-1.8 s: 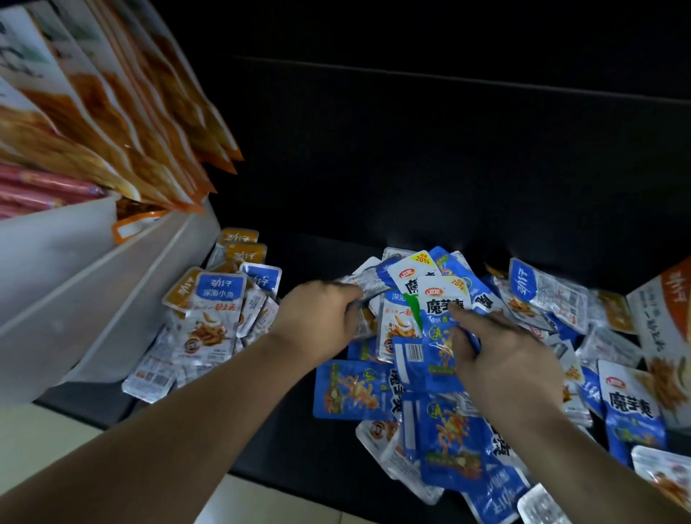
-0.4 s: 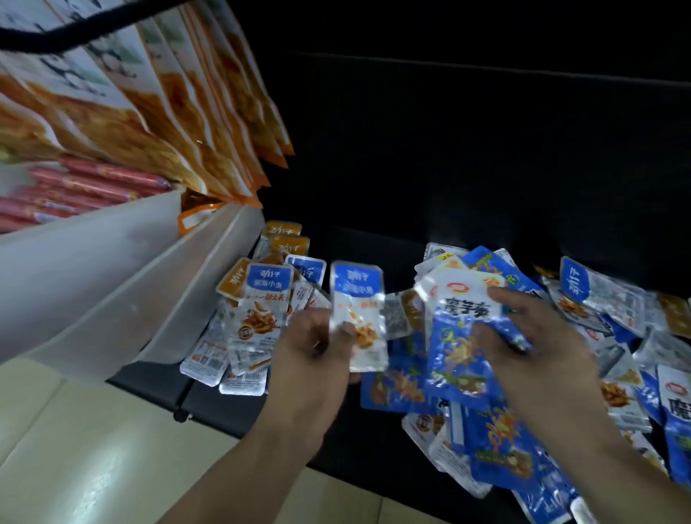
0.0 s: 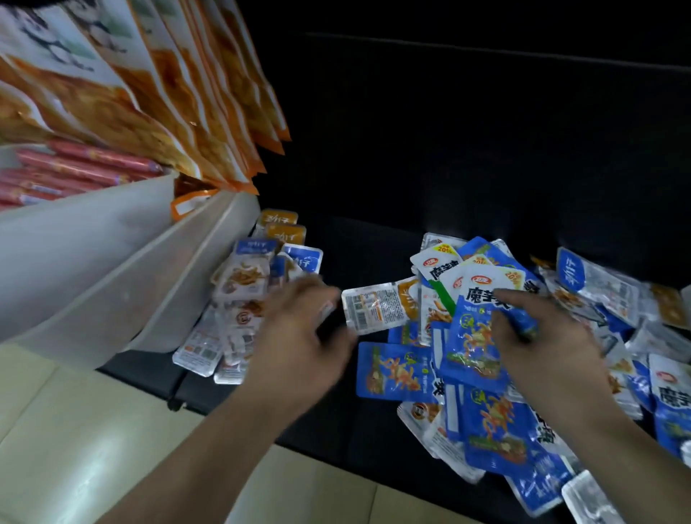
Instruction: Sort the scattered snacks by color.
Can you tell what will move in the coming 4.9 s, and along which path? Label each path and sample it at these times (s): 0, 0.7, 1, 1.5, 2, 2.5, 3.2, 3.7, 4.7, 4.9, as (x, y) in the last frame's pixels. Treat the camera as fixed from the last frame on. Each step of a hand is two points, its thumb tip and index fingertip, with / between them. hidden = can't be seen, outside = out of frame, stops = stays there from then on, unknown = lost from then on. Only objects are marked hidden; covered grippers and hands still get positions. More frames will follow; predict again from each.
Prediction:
orange-topped silver snack packet: (380, 306) (407, 305) (394, 296) (261, 270) (235, 269) stops
blue konjac snack pouches: (483, 324) (505, 324) (519, 313) (518, 297) stops
stack of blue konjac pouches: (399, 373) (399, 373) (399, 373) (399, 373) (399, 373) (430, 367) (433, 398) stops
left hand: (350, 329)/(345, 287) (405, 328)/(396, 311) (397, 311)/(384, 298) (244, 275)/(248, 245) (314, 315)/(319, 294) (418, 370)/(410, 327) (428, 326)/(425, 336) (416, 346)/(410, 336) (432, 322)/(416, 296) (434, 342)/(408, 298)
right hand: (498, 316)/(492, 294) (497, 338)/(511, 302) (523, 338)/(527, 305) (392, 347)/(397, 310) (416, 326)/(421, 302) (476, 374)/(474, 344) (472, 381)/(474, 303) (472, 343)/(472, 292) (463, 338)/(469, 288) (463, 338)/(470, 290)

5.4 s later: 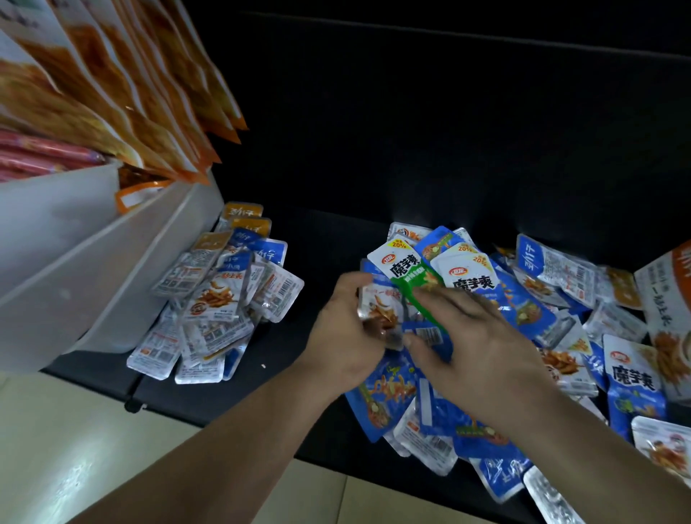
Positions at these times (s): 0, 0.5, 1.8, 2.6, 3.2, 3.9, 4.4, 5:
blue-topped fish snack packet: (380, 306) (290, 225) (269, 218) stops
stack of blue konjac pouches: (384, 395) (384, 395) (384, 395) (370, 333) (371, 354) (428, 324) (549, 396) outside
left hand: (382, 332)/(374, 282) (315, 281)/(297, 242) (345, 307)/(341, 286) (370, 333)/(364, 336) (373, 379)/(372, 356) (430, 342)/(420, 303) (528, 419)/(553, 353) outside
right hand: (410, 338)/(414, 286) (416, 322)/(421, 292) (453, 329)/(453, 295) (462, 382)/(463, 336) (451, 383)/(450, 345) (460, 328)/(461, 275) (567, 398)/(607, 321) outside

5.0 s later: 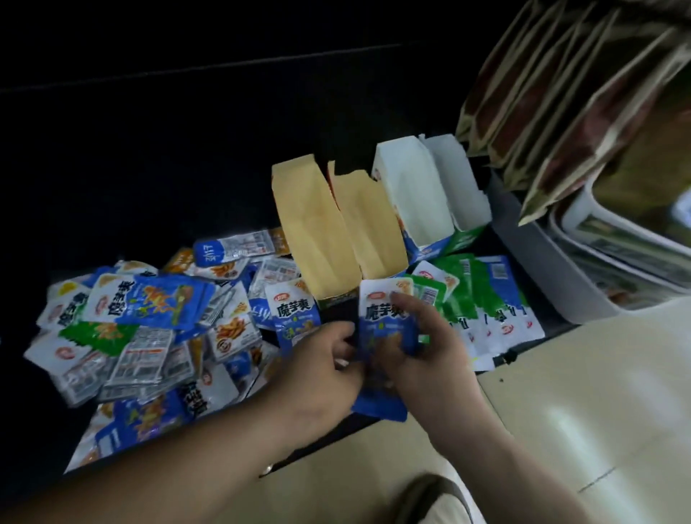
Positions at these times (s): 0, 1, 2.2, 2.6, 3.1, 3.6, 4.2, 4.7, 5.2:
stack of blue konjac pouches: (385, 340) (390, 323) stops
bunch of orange-topped silver packets: hidden (273, 401) (262, 409) (195, 379) (184, 395) (167, 408) (269, 394) (250, 405) (223, 391)
white and blue fish snack packet: (315, 366) (315, 366) (289, 383) (278, 365) (240, 379) (202, 402) hidden hidden hidden
blue-topped silver snack packet: hidden hidden hidden hidden hidden hidden (138, 468) (112, 445) (44, 439)
left hand: (360, 358)/(372, 330) (267, 455)/(269, 425) (277, 437)/(249, 382) (215, 414)/(180, 360) (217, 421)/(176, 396) (179, 430)/(164, 379) (237, 448)/(238, 414) (165, 477)/(168, 447) (44, 413)/(55, 407)
right hand: (380, 335)/(387, 295) (337, 371)/(339, 354) (276, 400)/(294, 361) (266, 377)/(289, 326) (245, 374)/(249, 338) (219, 389)/(222, 335) (271, 398)/(272, 331) (248, 399)/(243, 364) (226, 384)/(212, 363)

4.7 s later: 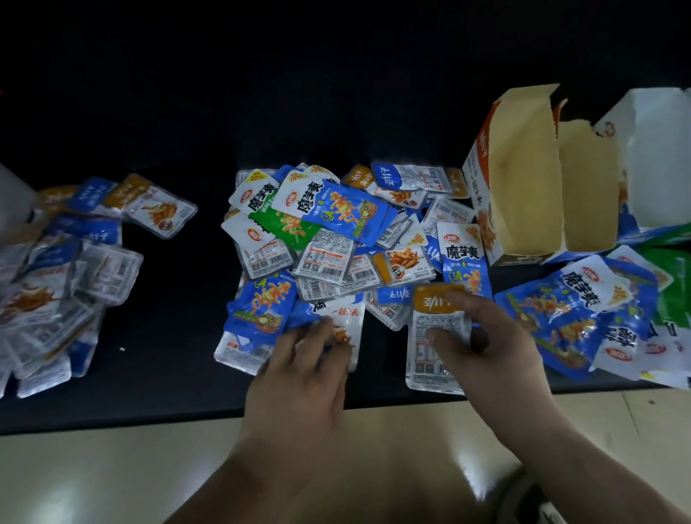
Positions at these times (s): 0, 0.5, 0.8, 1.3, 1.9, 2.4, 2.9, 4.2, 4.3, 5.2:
bunch of orange-topped silver packets: (438, 337) (426, 315) (425, 326) (460, 344) (464, 335) (478, 321) (486, 333) (517, 313) (477, 327) (479, 340)
blue-topped silver snack packet: (313, 330) (335, 304) (363, 334) (443, 344) (458, 332) (474, 315) hidden hidden hidden hidden
blue-topped silver snack packet: hidden hidden hidden hidden (365, 299) (376, 313) (465, 334) (498, 317) (457, 331) (476, 329)
left hand: (338, 373)/(341, 348) (299, 281)/(310, 278) (338, 325)/(346, 274) (357, 345)/(345, 312) (331, 281)/(345, 294) (354, 323)/(341, 271) (441, 361)/(443, 343) (430, 364)/(430, 352) (419, 363)/(430, 353) (445, 340)/(460, 322)
right hand: (436, 330)/(442, 295) (425, 309)/(429, 285) (433, 317)/(419, 295) (440, 339)/(453, 310) (456, 327)/(456, 310) (479, 310)/(484, 294) (475, 332)/(485, 308) (491, 329)/(501, 300) (458, 343)/(463, 317) (483, 335)/(484, 309)

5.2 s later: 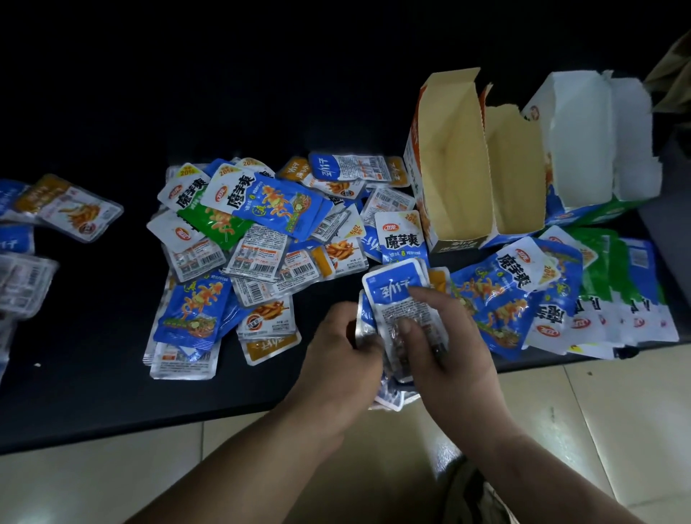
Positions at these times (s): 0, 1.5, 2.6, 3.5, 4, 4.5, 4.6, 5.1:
blue konjac snack pouches: (265, 200) (265, 200) (265, 200) (265, 200) (265, 200) (276, 240) (277, 239) (292, 227)
bunch of orange-topped silver packets: (410, 327) (44, 288) (81, 320) stops
blue-topped silver snack packet: (404, 317) (35, 281) (66, 322) stops
blue konjac snack pouches: (194, 310) (194, 310) (194, 310) (191, 309) (240, 294) (220, 317) (227, 329) (250, 312)
left hand: (376, 329)/(389, 311) outside (133, 350)/(135, 318) (164, 316)/(166, 316) (242, 319)/(222, 276) (199, 314)/(207, 329) (218, 322)/(223, 339) (257, 320)/(228, 290)
right hand: (408, 322)/(410, 296) (16, 283)/outside (213, 289)/(208, 259) (273, 310)/(278, 270) (268, 288)/(271, 244) (281, 244)/(265, 202) (270, 242)/(245, 190) (280, 237)/(285, 202)

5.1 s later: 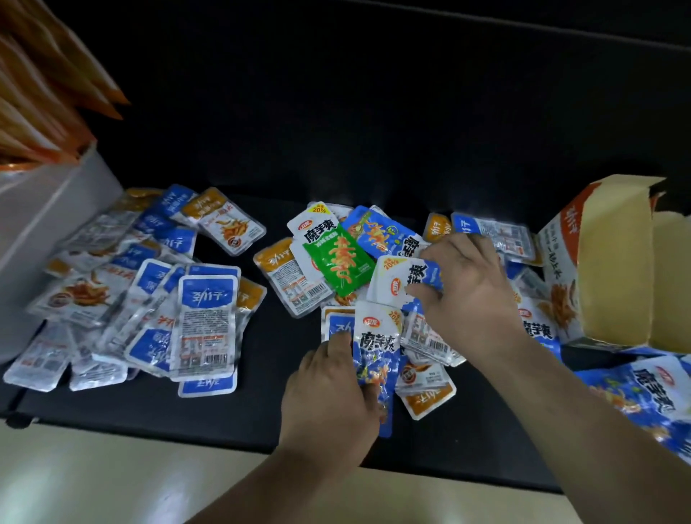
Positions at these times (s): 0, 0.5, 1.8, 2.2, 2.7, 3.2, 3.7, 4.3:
blue konjac snack pouches: (416, 283) (468, 310) (667, 403) (644, 400) (685, 412) (642, 422) stops
blue konjac snack pouches: (375, 362) (345, 317) hidden hidden hidden hidden hidden hidden
blue-topped silver snack packet: (338, 327) (338, 327) (338, 327) (338, 327) (338, 327) (354, 361) (363, 352) (336, 328)
blue-topped silver snack packet: hidden hidden (420, 306) (420, 306) (420, 306) (420, 306) (419, 318) (426, 335)
left hand: (381, 372)/(358, 334) (336, 335)/(334, 299) (524, 444)/(538, 392) (526, 442)/(522, 408) (498, 446)/(509, 420) (373, 422)/(366, 358) (378, 374)/(341, 322) (342, 326)/(346, 317)
right hand: (413, 294)/(426, 262) (476, 290)/(477, 245) (650, 411)/(684, 378) (623, 427)/(629, 413) (585, 426)/(576, 408) (452, 390)/(444, 343) (389, 373)/(397, 328) (412, 367)/(424, 336)

